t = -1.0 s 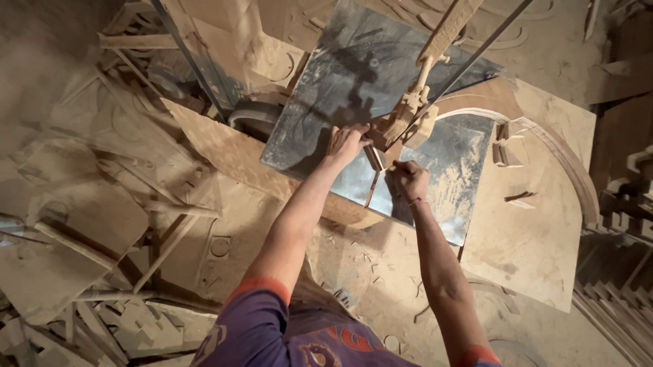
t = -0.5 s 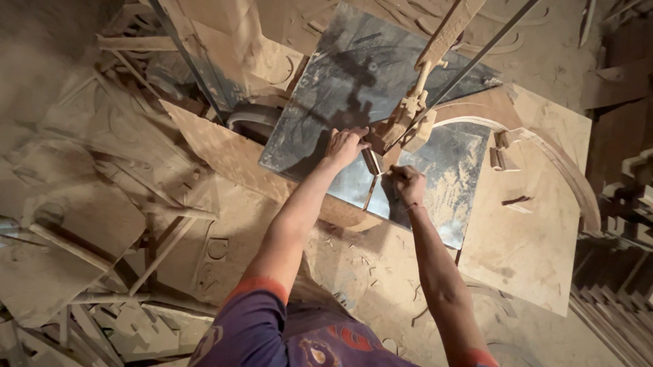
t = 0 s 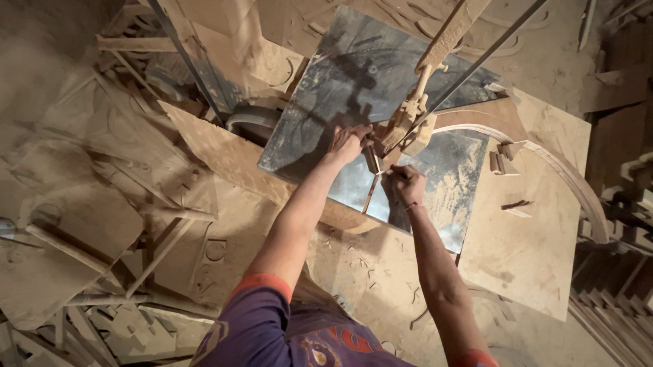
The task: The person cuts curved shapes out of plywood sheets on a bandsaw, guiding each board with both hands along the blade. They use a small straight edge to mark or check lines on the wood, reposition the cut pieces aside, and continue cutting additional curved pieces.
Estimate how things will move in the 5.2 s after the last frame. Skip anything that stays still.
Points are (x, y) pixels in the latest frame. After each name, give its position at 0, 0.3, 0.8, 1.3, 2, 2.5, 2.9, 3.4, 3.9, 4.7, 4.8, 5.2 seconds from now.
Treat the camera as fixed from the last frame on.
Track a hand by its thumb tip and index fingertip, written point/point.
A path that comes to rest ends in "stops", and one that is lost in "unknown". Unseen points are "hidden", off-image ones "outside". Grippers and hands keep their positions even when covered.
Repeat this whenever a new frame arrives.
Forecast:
curved plywood piece: (445, 119) (445, 119) (445, 120) (445, 121) (445, 120) (445, 116) (447, 127) (445, 138) (443, 167) (527, 150) (531, 154) (470, 217)
arched plywood offcut with flared ends: (433, 110) (431, 111) (431, 111) (431, 111) (433, 110) (434, 103) (435, 88) (412, 71) (388, 65) (382, 73) stops
long narrow curved plywood strip: (572, 178) (572, 178) (572, 178) (572, 178) (572, 178) (572, 178) (572, 178) (572, 178) (572, 178) outside outside hidden
small plywood wedge: (507, 150) (507, 150) (507, 150) (507, 150) (507, 150) (507, 150) (507, 150) (507, 150) (507, 150) (541, 147) (546, 147) (567, 145)
left hand: (374, 138)/(377, 125) (377, 136)/(378, 122) (378, 138)/(378, 122) (378, 132)/(379, 121) (383, 126)/(387, 111) (383, 113)/(383, 105) (381, 98)/(376, 95) (367, 99)/(359, 62) (350, 116)/(324, 91) (304, 270)/(304, 258) (297, 270)/(297, 259) (294, 289)/(291, 277)
right hand: (390, 167)/(393, 164) (393, 166)/(394, 163) (390, 168)/(394, 164) (390, 164)/(395, 160) (393, 161)/(395, 154) (403, 161)/(407, 155) (414, 191)/(410, 182) (408, 205)/(436, 202) (429, 241)/(442, 240) (504, 199)/(506, 203) (502, 212)/(507, 213) (448, 277)/(453, 276)

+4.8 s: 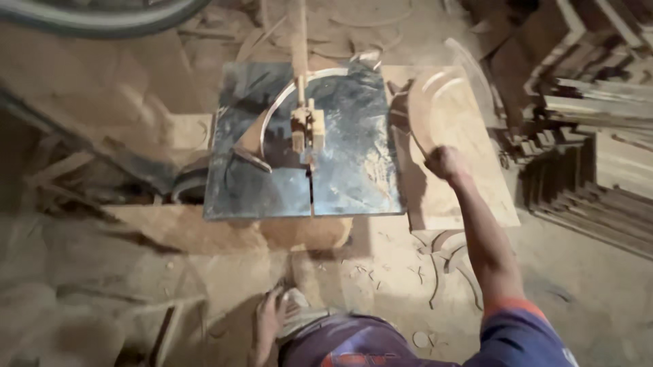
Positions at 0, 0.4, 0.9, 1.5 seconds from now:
curved plywood piece: (420, 107) (402, 178) (399, 119) (314, 272)
left hand: (284, 297)/(281, 288) (288, 315)/(282, 306) (274, 328)/(268, 327) (295, 322)/(291, 317)
right hand: (425, 162)/(431, 161) (411, 236)/(415, 233) (394, 161)/(408, 166) (390, 345)/(383, 315)

